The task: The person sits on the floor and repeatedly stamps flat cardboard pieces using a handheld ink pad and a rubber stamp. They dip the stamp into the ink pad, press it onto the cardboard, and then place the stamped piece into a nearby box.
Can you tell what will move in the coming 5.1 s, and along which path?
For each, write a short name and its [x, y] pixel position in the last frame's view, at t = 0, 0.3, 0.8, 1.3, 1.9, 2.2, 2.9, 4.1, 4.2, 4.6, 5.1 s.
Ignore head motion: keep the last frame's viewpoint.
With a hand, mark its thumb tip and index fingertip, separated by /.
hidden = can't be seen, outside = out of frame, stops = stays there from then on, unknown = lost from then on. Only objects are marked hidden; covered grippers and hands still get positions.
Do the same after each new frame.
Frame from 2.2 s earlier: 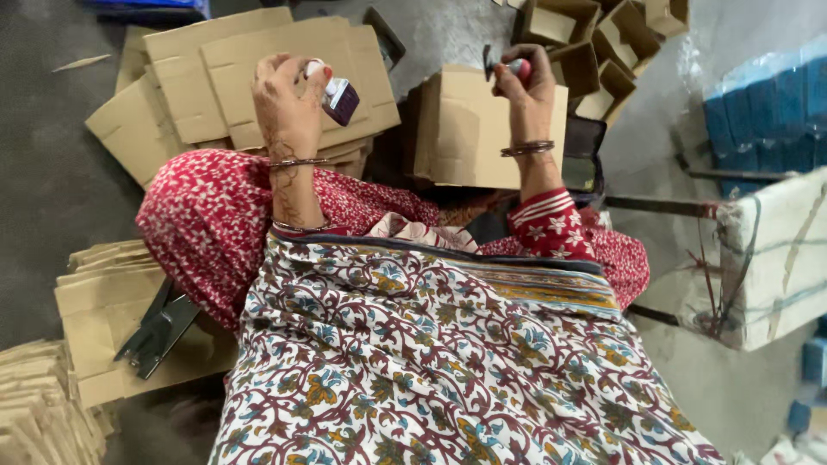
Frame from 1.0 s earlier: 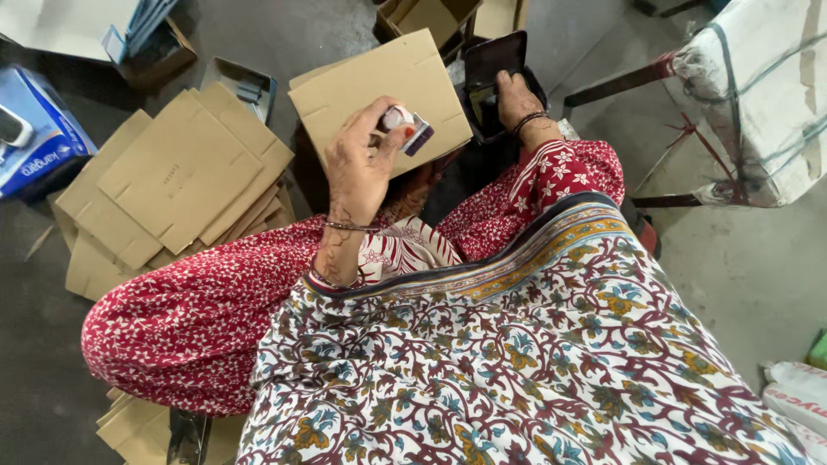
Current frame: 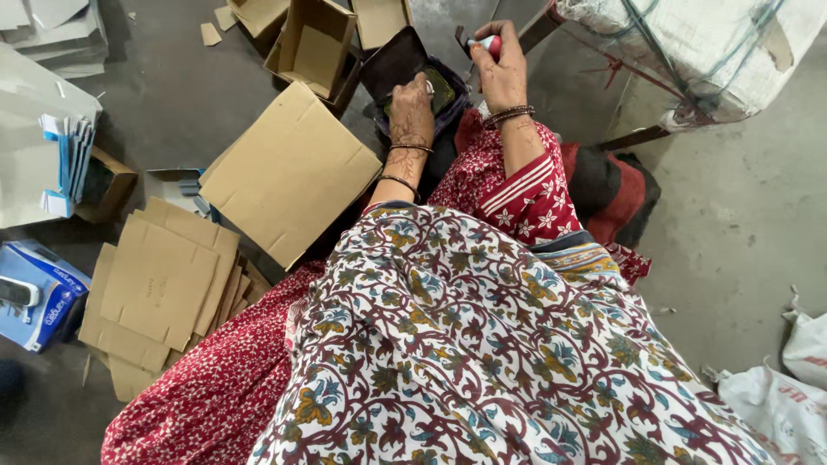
white-handled rubber stamp: [425, 88] [418, 82] [256, 147] [207, 196] [222, 182] [280, 150] [233, 165] [296, 203] [275, 209] [164, 284] [197, 245]
red-handled rubber stamp: [481, 45] [486, 42] [436, 67] [313, 171] [308, 164] [354, 97] [373, 83] [359, 62] [329, 63] [212, 127] [319, 167]
flat brown cardboard piece: [291, 174] [291, 174] [291, 174] [291, 174] [291, 174] [291, 174] [291, 174] [289, 165] [270, 176] [147, 285] [147, 285]
left hand: [438, 76]/[433, 61] [434, 56]/[425, 44] [247, 144]/[221, 123] [203, 199]/[180, 188] [223, 179]/[198, 168] [289, 148]/[269, 132] [213, 170]/[198, 161] [275, 193]/[272, 189] [247, 201]/[249, 195] [133, 278]/[139, 283] [191, 239]/[175, 235]
right hand: [464, 27]/[473, 14] [467, 19]/[477, 5] [413, 61]/[421, 50] [314, 167]/[307, 159] [309, 155]/[305, 143] [348, 95]/[353, 80] [364, 89]/[370, 79] [345, 59]/[348, 48] [320, 64]/[320, 53] [204, 129]/[200, 121] [322, 163]/[315, 157]

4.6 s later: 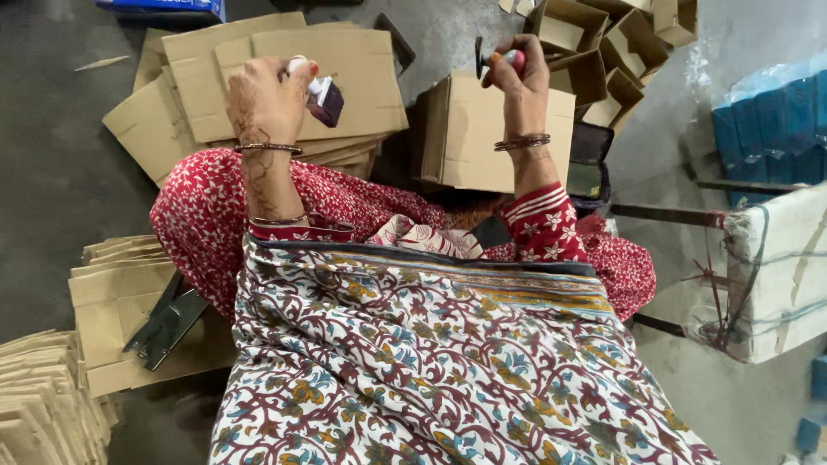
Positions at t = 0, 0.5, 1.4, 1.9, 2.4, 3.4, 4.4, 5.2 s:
white-handled rubber stamp: [318, 94] [408, 106] [509, 132] [483, 101] [459, 170] [359, 117] [427, 115] [509, 135]
red-handled rubber stamp: [501, 59] [500, 152] [591, 164] [585, 158] [566, 146] [523, 74] [487, 151] [581, 166]
flat brown cardboard piece: [504, 134] [504, 134] [504, 134] [504, 134] [506, 139] [409, 76] [285, 80] [285, 80]
left hand: [314, 64]/[299, 70] [416, 99]/[399, 82] [508, 141]/[513, 120] [486, 93]/[483, 77] [458, 155]/[450, 145] [349, 93]/[342, 86] [434, 116]/[422, 98] [508, 139]/[518, 117]
right hand: [495, 55]/[500, 48] [503, 152]/[511, 144] [588, 159]/[603, 158] [578, 152]/[591, 153] [558, 138]/[568, 135] [518, 69]/[525, 67] [492, 151]/[499, 143] [577, 162]/[590, 161]

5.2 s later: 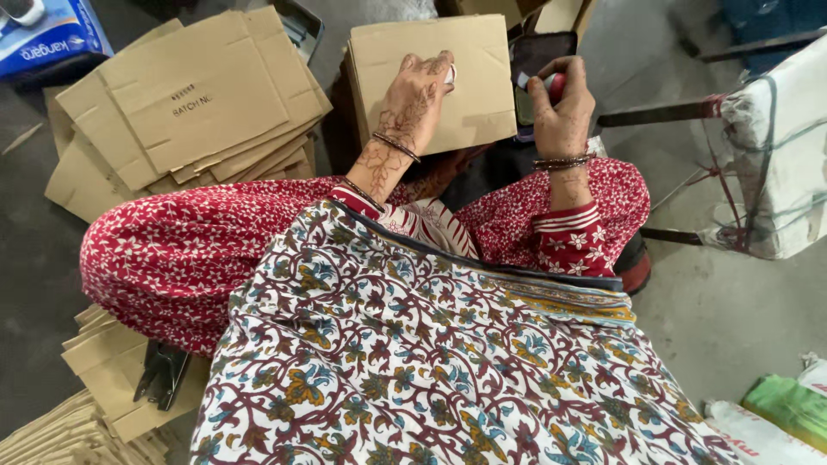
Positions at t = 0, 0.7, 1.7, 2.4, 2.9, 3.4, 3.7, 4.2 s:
white-handled rubber stamp: [448, 75] [397, 118] [290, 86] [266, 86] [274, 83] [293, 72] [303, 77] [321, 71]
red-handled rubber stamp: [541, 84] [510, 60] [458, 6] [314, 457] [376, 447] [454, 88] [440, 97] [432, 99]
flat brown cardboard piece: [433, 88] [440, 77] [340, 40] [217, 87] stops
left hand: [450, 80]/[452, 51] [390, 98]/[381, 85] [256, 72]/[255, 65] [243, 71]/[220, 58] [259, 69]/[237, 54] [288, 64]/[267, 49] [304, 69]/[285, 54] [328, 66]/[311, 50]
right hand: [536, 80]/[550, 75] [499, 55]/[508, 47] [454, 2]/outside [296, 422]/[263, 425] [379, 418]/[370, 433] [451, 86]/[455, 73] [448, 93]/[452, 81] [440, 96]/[445, 77]

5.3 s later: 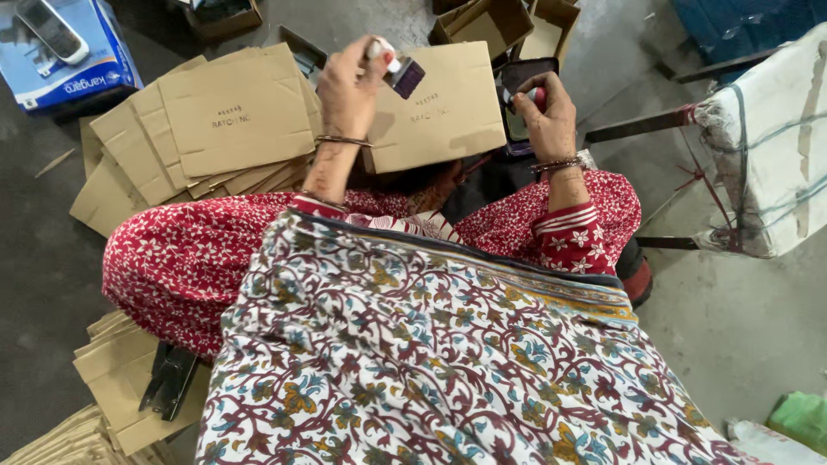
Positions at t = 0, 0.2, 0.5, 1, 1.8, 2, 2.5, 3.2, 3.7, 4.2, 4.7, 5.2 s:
white-handled rubber stamp: [397, 68] [378, 132] [397, 145] [397, 143] [313, 124] [237, 126] [321, 114] [365, 98] [438, 96] [384, 74] [400, 142] [403, 142]
red-handled rubber stamp: [523, 98] [506, 94] [506, 94] [507, 91] [444, 49] [375, 39] [444, 113] [423, 120] [534, 112] [514, 104] [509, 94] [520, 80]
flat brown cardboard piece: [433, 107] [433, 107] [431, 105] [410, 110] [345, 89] [263, 107] [232, 136] stops
flat brown cardboard piece: hidden hidden hidden [428, 112] [428, 112] [428, 112] [428, 112] [428, 112] [428, 112] [428, 112] [436, 105] [440, 100]
left hand: [390, 61]/[382, 49] [368, 108]/[363, 100] [391, 129]/[383, 123] [394, 126]/[382, 117] [296, 96]/[294, 96] [221, 97]/[216, 101] [316, 96]/[297, 88] [370, 94]/[356, 77] [440, 100]/[441, 72] [375, 68]/[369, 59] [395, 125]/[388, 120] [396, 122]/[385, 115]
right hand: [519, 96]/[526, 91] [500, 89]/[503, 86] [498, 90]/[502, 84] [499, 89]/[504, 85] [442, 49]/[443, 44] [378, 39]/[380, 34] [442, 113]/[449, 102] [433, 113]/[437, 103] [528, 106]/[540, 104] [507, 101]/[514, 100] [500, 89]/[507, 86] [509, 73]/[517, 71]

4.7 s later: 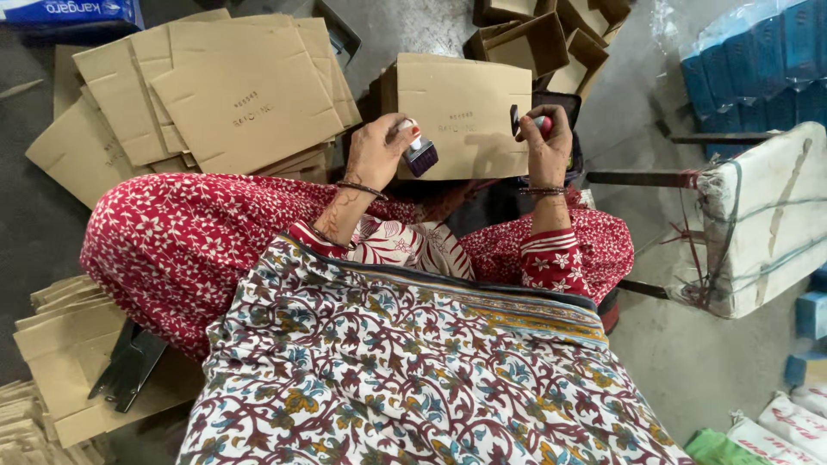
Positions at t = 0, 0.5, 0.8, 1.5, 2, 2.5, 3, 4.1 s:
white-handled rubber stamp: [416, 147] [421, 149] [315, 114] [351, 109] [400, 97] [466, 109] [414, 90] [294, 109]
red-handled rubber stamp: [531, 123] [548, 114] [475, 63] [454, 134] [445, 129] [553, 141] [536, 125] [462, 64]
flat brown cardboard piece: [464, 120] [469, 116] [370, 70] [201, 105] stops
flat brown cardboard piece: hidden hidden [460, 130] [460, 130] [460, 130] [460, 130] [462, 124] [347, 65]
left hand: [415, 129]/[408, 122] [418, 128]/[407, 117] [304, 86]/[292, 86] [360, 99]/[341, 86] [409, 95]/[396, 73] [465, 113]/[473, 84] [413, 77]/[407, 63] [275, 81]/[266, 80]
right hand: [523, 116]/[531, 114] [540, 105]/[547, 105] [469, 60]/[475, 56] [458, 132]/[464, 125] [456, 124]/[465, 114] [548, 136]/[561, 133] [529, 121]/[539, 121] [460, 63]/[466, 61]

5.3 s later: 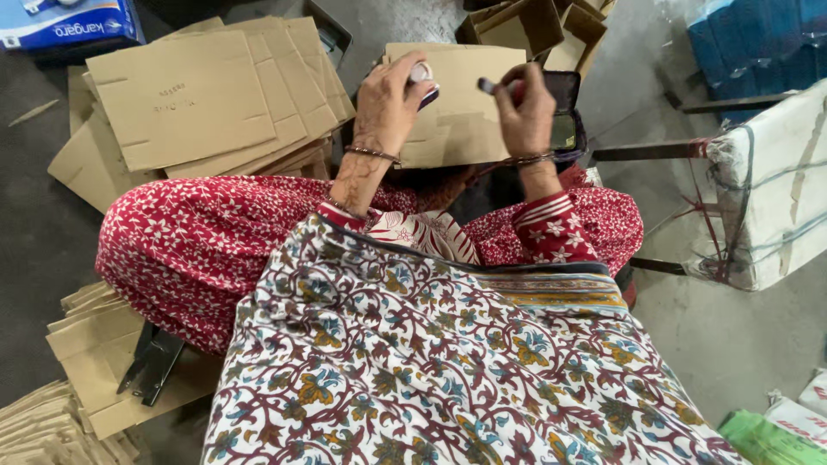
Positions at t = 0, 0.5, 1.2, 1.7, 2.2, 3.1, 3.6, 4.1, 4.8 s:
white-handled rubber stamp: [423, 81] [469, 89] [422, 134] [411, 117] [280, 104] [490, 143] [529, 123] [576, 128] [573, 120]
red-handled rubber stamp: [503, 89] [558, 120] [528, 102] [552, 88] [426, 44] [543, 132] [540, 130] [627, 133] [626, 132]
flat brown cardboard piece: [456, 107] [456, 107] [461, 104] [455, 93] [247, 86] stops
left hand: [433, 79]/[424, 53] [476, 86]/[485, 59] [417, 114]/[406, 104] [396, 100]/[389, 94] [257, 90]/[242, 86] [491, 143]/[490, 124] [530, 134]/[534, 107] [588, 123]/[605, 107] [591, 113]/[600, 101]
right hand: [498, 88]/[510, 83] [552, 114]/[563, 113] [517, 90]/[525, 89] [546, 78]/[552, 76] [422, 42]/[427, 38] [547, 118]/[548, 105] [538, 118]/[545, 108] [631, 109]/[641, 109] [631, 106]/[637, 108]

